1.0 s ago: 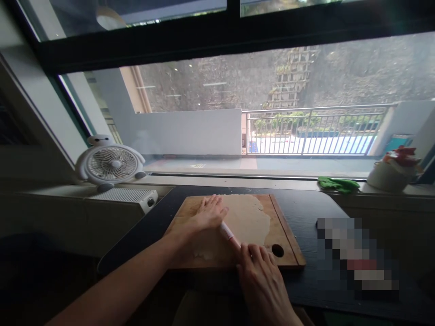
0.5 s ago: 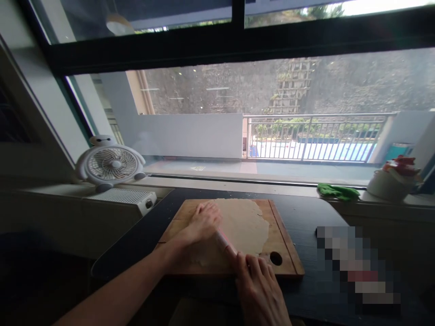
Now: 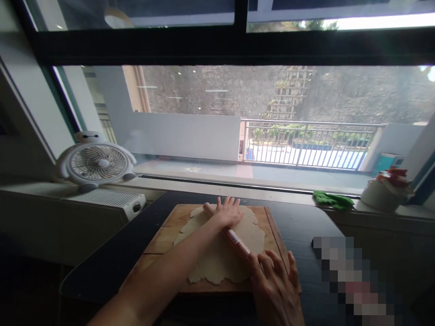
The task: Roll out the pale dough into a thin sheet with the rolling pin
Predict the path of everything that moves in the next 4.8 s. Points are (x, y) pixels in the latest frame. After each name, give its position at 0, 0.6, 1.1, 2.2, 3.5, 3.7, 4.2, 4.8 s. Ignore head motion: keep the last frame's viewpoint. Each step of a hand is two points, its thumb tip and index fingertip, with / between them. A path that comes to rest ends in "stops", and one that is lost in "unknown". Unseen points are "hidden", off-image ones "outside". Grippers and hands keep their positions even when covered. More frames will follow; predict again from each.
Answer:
wooden rolling pin with red and white label: (235, 239) (234, 238) (213, 257) (222, 238) (228, 238) (219, 251) (220, 243) (225, 238)
left hand: (241, 211)/(239, 200) (238, 211)/(236, 198) (205, 231)/(205, 214) (212, 195)/(223, 194) (223, 214)/(226, 214) (210, 239)/(216, 229) (213, 224)/(218, 219) (229, 215)/(229, 207)
right hand: (262, 273)/(249, 252) (261, 277)/(252, 258) (242, 296)/(231, 276) (252, 268)/(246, 255) (259, 258)/(251, 247) (248, 259)/(243, 251) (247, 228)/(246, 222) (245, 248)/(249, 234)

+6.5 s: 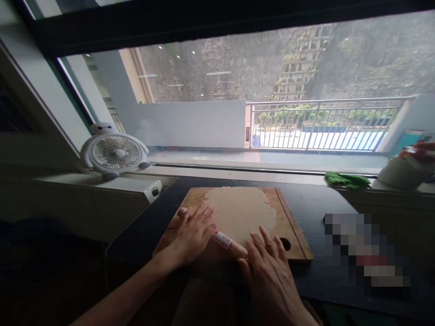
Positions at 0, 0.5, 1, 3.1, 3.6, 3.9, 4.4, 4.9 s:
wooden rolling pin with red and white label: (220, 238) (228, 227) (236, 219) (288, 240) (282, 252) (294, 239) (289, 251) (295, 241)
left hand: (215, 224)/(218, 209) (231, 207)/(232, 196) (240, 200)/(238, 193) (277, 203)/(270, 196) (266, 217)/(264, 205) (292, 192)/(283, 187) (272, 212)/(276, 198) (284, 200)/(284, 190)
right hand: (245, 256)/(245, 241) (254, 248)/(251, 231) (261, 238)/(262, 224) (335, 283)/(328, 262) (329, 298)/(322, 279) (342, 285)/(337, 266) (332, 292)/(324, 272) (333, 285)/(328, 262)

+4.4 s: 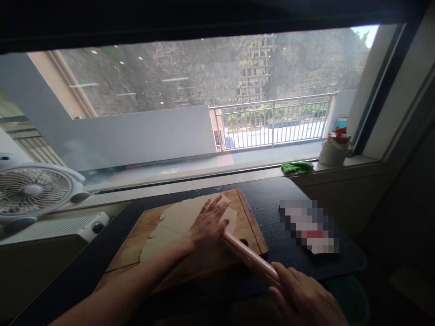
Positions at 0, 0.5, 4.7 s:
wooden rolling pin with red and white label: (245, 254) (252, 241) (245, 215)
left hand: (229, 218)/(232, 202) (240, 202)/(242, 192) (230, 192)/(230, 190)
right hand: (279, 284)/(275, 265) (283, 275)/(280, 253) unknown

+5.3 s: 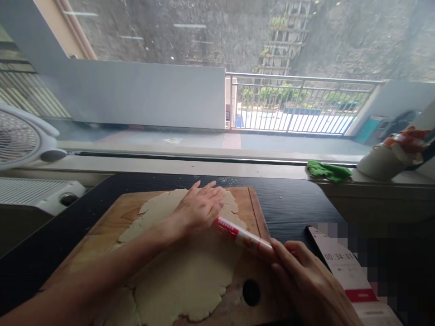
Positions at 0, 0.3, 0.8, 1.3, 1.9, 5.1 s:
wooden rolling pin with red and white label: (243, 237) (249, 221) (247, 233) (235, 260) (219, 288) (205, 313)
left hand: (221, 202)/(225, 194) (237, 180)/(237, 178) (229, 194)/(227, 187) (207, 217)/(206, 199) (176, 257)/(184, 226) (218, 241)/(216, 216)
right hand: (280, 268)/(271, 242) (282, 250)/(275, 229) (288, 270)/(281, 244) (293, 320)/(282, 281) outside/(274, 315) unknown

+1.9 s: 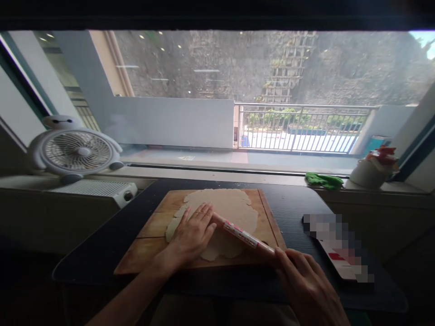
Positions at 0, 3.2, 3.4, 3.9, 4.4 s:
wooden rolling pin with red and white label: (243, 236) (232, 261) (208, 264) (204, 270) (156, 263)
left hand: (215, 221)/(217, 206) (240, 215)/(236, 203) (210, 225)/(213, 211) (216, 224)/(216, 211) (157, 244)/(162, 226)

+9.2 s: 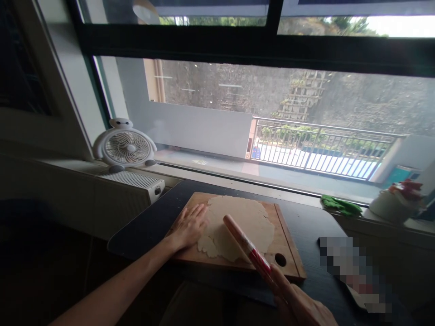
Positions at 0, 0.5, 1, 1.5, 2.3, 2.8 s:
wooden rolling pin with red and white label: hidden (261, 242) (276, 229) (283, 196) (252, 194) hidden

